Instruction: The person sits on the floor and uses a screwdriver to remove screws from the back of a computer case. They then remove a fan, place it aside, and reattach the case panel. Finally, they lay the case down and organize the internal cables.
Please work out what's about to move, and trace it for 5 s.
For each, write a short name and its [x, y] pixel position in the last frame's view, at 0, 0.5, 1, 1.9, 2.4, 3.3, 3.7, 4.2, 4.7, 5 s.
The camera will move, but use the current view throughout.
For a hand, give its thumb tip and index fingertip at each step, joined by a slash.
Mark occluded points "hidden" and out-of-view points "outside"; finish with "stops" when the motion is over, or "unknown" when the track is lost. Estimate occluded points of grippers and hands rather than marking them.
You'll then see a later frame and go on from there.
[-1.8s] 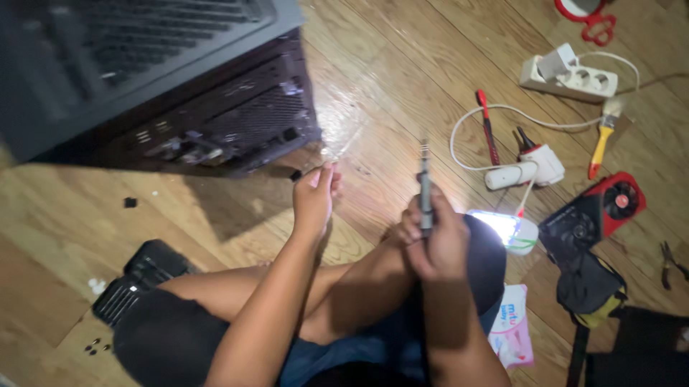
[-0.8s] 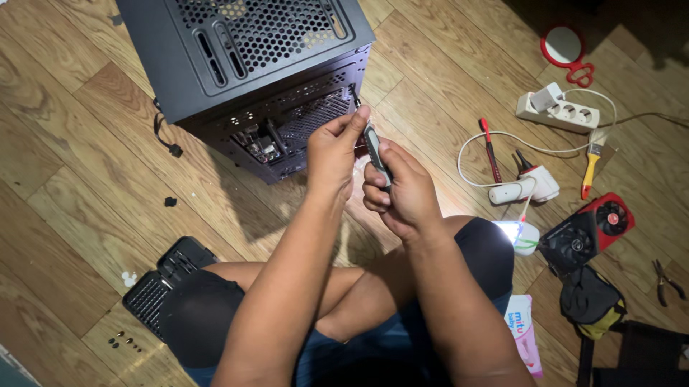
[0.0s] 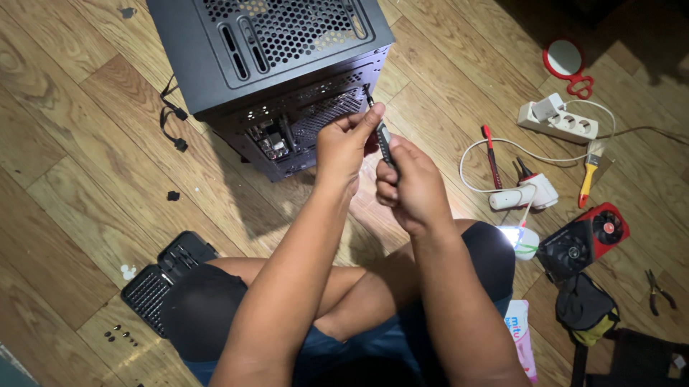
gray precision screwdriver: [383, 140] [387, 146] [388, 136] [390, 142] [395, 145] [389, 132] [388, 135] [438, 189] [401, 191] [346, 187]
left hand: [378, 109]/[375, 121] [376, 111]/[389, 123] [384, 116]/[391, 128] [383, 115]/[392, 124] [384, 116]/[397, 124] [358, 104]/[371, 103] [369, 94]/[375, 89] [378, 167]/[372, 169] [322, 172]/[319, 169] [316, 160]/[293, 131]
right hand: [397, 147]/[377, 141] [410, 146]/[380, 155] [384, 150]/[392, 136] [399, 145]/[379, 146] [401, 154]/[384, 151] [394, 153]/[401, 134] [389, 164]/[392, 139] [436, 205]/[445, 187] [420, 201]/[402, 187] [367, 197]/[346, 183]

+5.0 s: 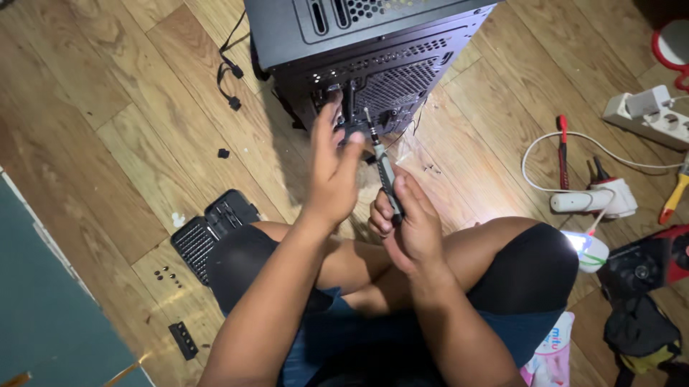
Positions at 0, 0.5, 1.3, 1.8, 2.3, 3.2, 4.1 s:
gray precision screwdriver: [383, 167] [356, 165] [345, 157] [345, 158] [347, 157] [351, 158] [354, 151]
left hand: [355, 136]/[335, 102] [288, 102]/[315, 74] [337, 99]/[350, 105] [338, 97]/[349, 92] [340, 98]/[347, 90] [348, 100]/[357, 96] [348, 100]/[363, 95]
right hand: [404, 180]/[384, 163] [376, 173]/[356, 161] [369, 157]/[346, 152] [369, 159]/[341, 149] [371, 156]/[340, 145] [382, 134]/[344, 133] [384, 139]/[357, 140]

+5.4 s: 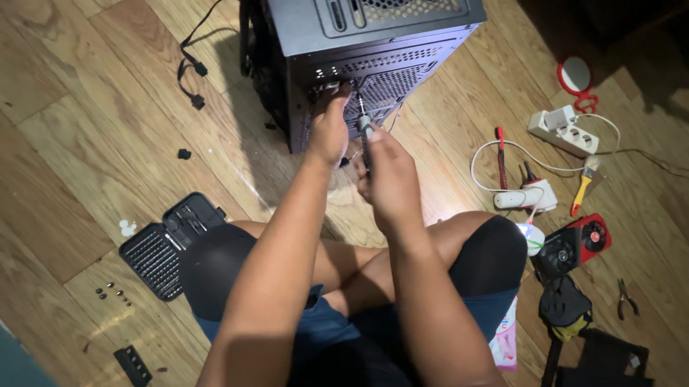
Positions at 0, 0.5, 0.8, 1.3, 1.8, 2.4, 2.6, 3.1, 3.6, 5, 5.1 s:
gray precision screwdriver: [366, 129] [370, 124] [371, 124] [371, 134] [378, 184] [363, 195] [363, 213] stops
left hand: [343, 94]/[353, 84] [339, 93]/[349, 87] [336, 93]/[348, 87] [332, 94]/[343, 87] [324, 94]/[336, 86] [313, 95]/[327, 90] [310, 98]/[326, 97] [285, 108]/[286, 132] [304, 101]/[301, 89] [323, 109]/[321, 94] [325, 106]/[320, 76]
right hand: [371, 140]/[373, 118] [371, 145]/[376, 120] [376, 138]/[380, 123] [365, 149]/[372, 125] [376, 192]/[384, 182] [357, 202]/[373, 199] [414, 117]/[404, 129] [396, 74]/[376, 76] [385, 63]/[359, 65] [389, 62]/[372, 64] [389, 64]/[371, 63]

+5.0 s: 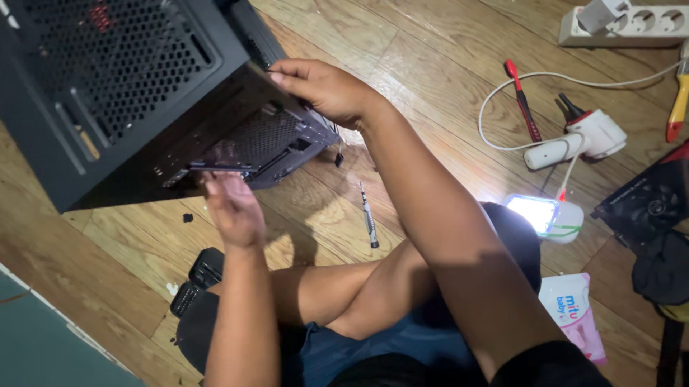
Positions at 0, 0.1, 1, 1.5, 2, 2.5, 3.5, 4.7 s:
black case fan: hidden hidden [231, 53] [295, 24] [376, 100] [365, 150] [379, 171] [462, 83]
left hand: [213, 183]/[219, 156] [207, 184]/[201, 146] [194, 180]/[207, 137] [243, 204]/[214, 170] [368, 143]/[301, 87] [337, 139]/[330, 126] [376, 177]/[362, 151] [313, 45]/[329, 52]
right hand: [277, 81]/[266, 89] [279, 84]/[265, 88] [270, 74]/[260, 82] [363, 10]/[342, 9] [416, 84]/[415, 82] [399, 86]/[394, 72] [327, 132]/[297, 111] [493, 76]/[510, 34]

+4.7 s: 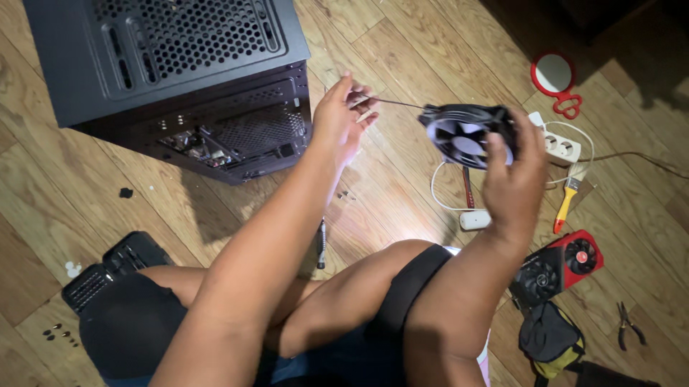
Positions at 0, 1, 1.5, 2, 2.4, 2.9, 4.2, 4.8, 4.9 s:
black case fan: [468, 135] [429, 125] [351, 89] [349, 104] hidden hidden hidden hidden hidden
left hand: [346, 76]/[356, 86] [277, 182]/[275, 171] [254, 161]/[238, 130] [273, 150]/[249, 123] [274, 142]/[259, 118] [263, 136]/[269, 117] [284, 129]/[266, 116] stops
right hand: [492, 136]/[508, 111] [459, 110]/[467, 97] [362, 84]/[364, 60] [349, 83]/[347, 59] [350, 88]/[346, 59] [358, 79]/[335, 70] [326, 112]/[325, 85] [328, 115]/[327, 80] [354, 118]/[357, 87]

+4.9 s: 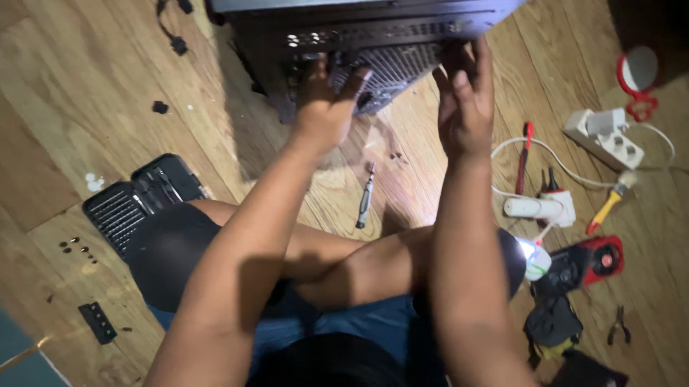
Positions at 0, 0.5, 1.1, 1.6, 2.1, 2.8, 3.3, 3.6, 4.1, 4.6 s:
gray precision screwdriver: [365, 199] [370, 196] [371, 194] [374, 194] [375, 196] [376, 193] [388, 190] [368, 178] [362, 150] [340, 137]
left hand: [365, 76]/[331, 51] [362, 78]/[323, 46] [359, 82]/[319, 50] [354, 79]/[315, 41] [360, 85]/[337, 44] [357, 85]/[327, 49] [370, 83]/[332, 51] [366, 84]/[333, 52] [352, 101]/[359, 52] [357, 89]/[374, 61]
right hand: [452, 83]/[466, 46] [362, 199]/[389, 194] [365, 205]/[379, 197] [359, 219]/[379, 201] [366, 210]/[380, 201] [365, 199]/[388, 194] [369, 199]/[389, 180] [360, 191]/[378, 169] [368, 173]/[385, 142] [362, 166]/[381, 130]

